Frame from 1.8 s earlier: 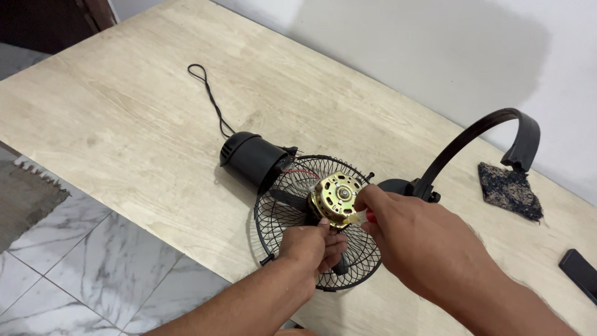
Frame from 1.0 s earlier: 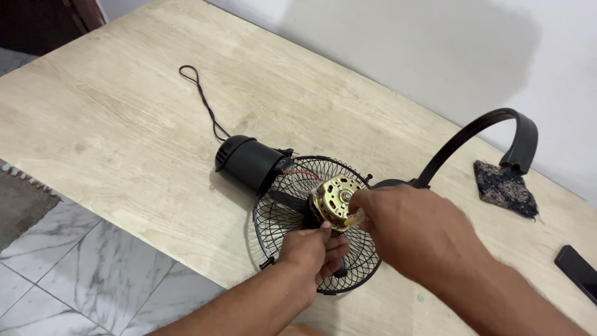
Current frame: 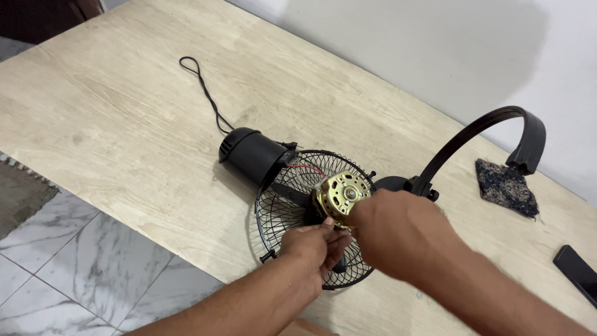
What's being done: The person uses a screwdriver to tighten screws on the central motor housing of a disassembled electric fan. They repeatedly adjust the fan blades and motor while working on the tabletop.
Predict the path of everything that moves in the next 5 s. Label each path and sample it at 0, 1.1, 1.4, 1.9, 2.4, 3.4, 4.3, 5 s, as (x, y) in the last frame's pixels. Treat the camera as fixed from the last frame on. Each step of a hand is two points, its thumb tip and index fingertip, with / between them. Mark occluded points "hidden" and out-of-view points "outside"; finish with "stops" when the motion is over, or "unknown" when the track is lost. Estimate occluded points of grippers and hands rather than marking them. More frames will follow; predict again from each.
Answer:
red and clear handled screwdriver: (350, 227) (374, 204) (377, 206) (377, 206) (367, 208) (363, 212) (361, 205) (359, 199)
right hand: (375, 233)/(377, 234) (364, 213)/(361, 199) (370, 217)/(368, 204) (366, 216)/(365, 200) (377, 215)/(364, 199) (352, 219)/(360, 207) (350, 214)/(368, 206) (353, 205)/(361, 196)

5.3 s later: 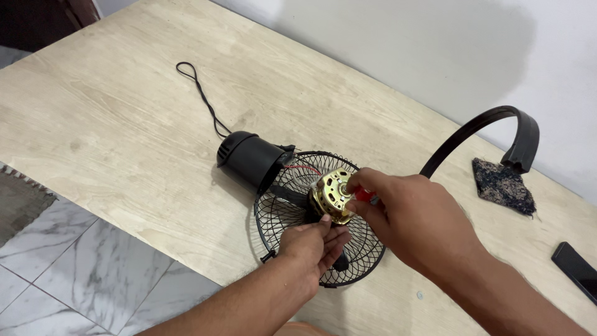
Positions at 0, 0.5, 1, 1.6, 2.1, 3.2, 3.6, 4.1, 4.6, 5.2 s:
red and clear handled screwdriver: (359, 196) (369, 204) (370, 206) (369, 200) (364, 199) (367, 198) (370, 191) (365, 208) (367, 211) (374, 199)
right hand: (345, 202)/(355, 189) (360, 211)/(363, 191) (362, 211)/(375, 199) (352, 207)/(385, 211) (362, 206)/(383, 199) (357, 206)/(383, 206) (355, 198)/(377, 198) (355, 219)/(386, 229) (365, 217)/(366, 198) (362, 199)/(391, 219)

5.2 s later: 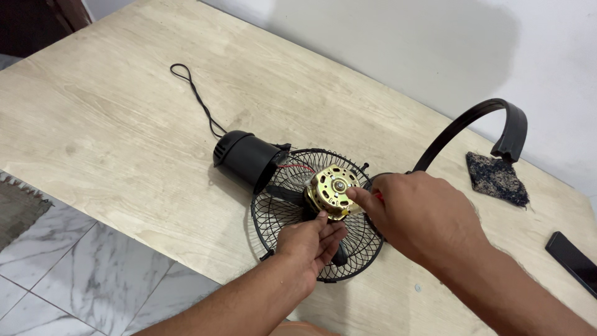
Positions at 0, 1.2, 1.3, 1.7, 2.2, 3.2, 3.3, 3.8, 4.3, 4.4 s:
red and clear handled screwdriver: (371, 199) (347, 220) (346, 217) (344, 220) (347, 219) (344, 217) (344, 218) (346, 217) (348, 223) (348, 223)
left hand: (323, 215)/(332, 219) (328, 217)/(337, 227) (326, 216)/(337, 227) (327, 219)/(341, 229) (329, 218)/(342, 230) (323, 216)/(332, 223) (324, 218)/(334, 226) (321, 221)/(329, 228) (326, 215)/(333, 220) (330, 214)/(333, 219)
right hand: (359, 199)/(388, 218) (374, 220)/(359, 222) (374, 218)/(349, 220) (368, 218)/(365, 221) (356, 221)/(367, 233) (353, 223)/(349, 222) (351, 223)/(352, 223) (351, 218)/(359, 224) (371, 229)/(348, 225) (365, 229)/(341, 223)

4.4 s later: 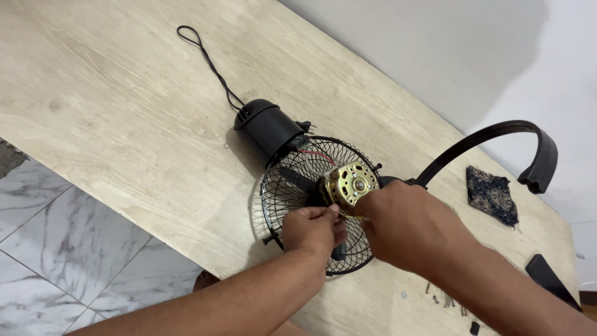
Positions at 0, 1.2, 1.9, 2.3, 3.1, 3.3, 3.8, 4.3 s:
left hand: (336, 206)/(338, 212) (332, 210)/(334, 218) (334, 205)/(339, 218) (333, 207)/(341, 217) (332, 201)/(333, 209) (332, 201)/(338, 211) (337, 208)/(342, 217) (340, 211)/(347, 225)
right hand: (379, 226)/(351, 217) (363, 222)/(361, 221) (366, 221)/(364, 217) (364, 219)/(367, 222) (366, 225)/(364, 221) (366, 223)/(365, 226) (360, 224)/(359, 224) (361, 225)/(362, 226)

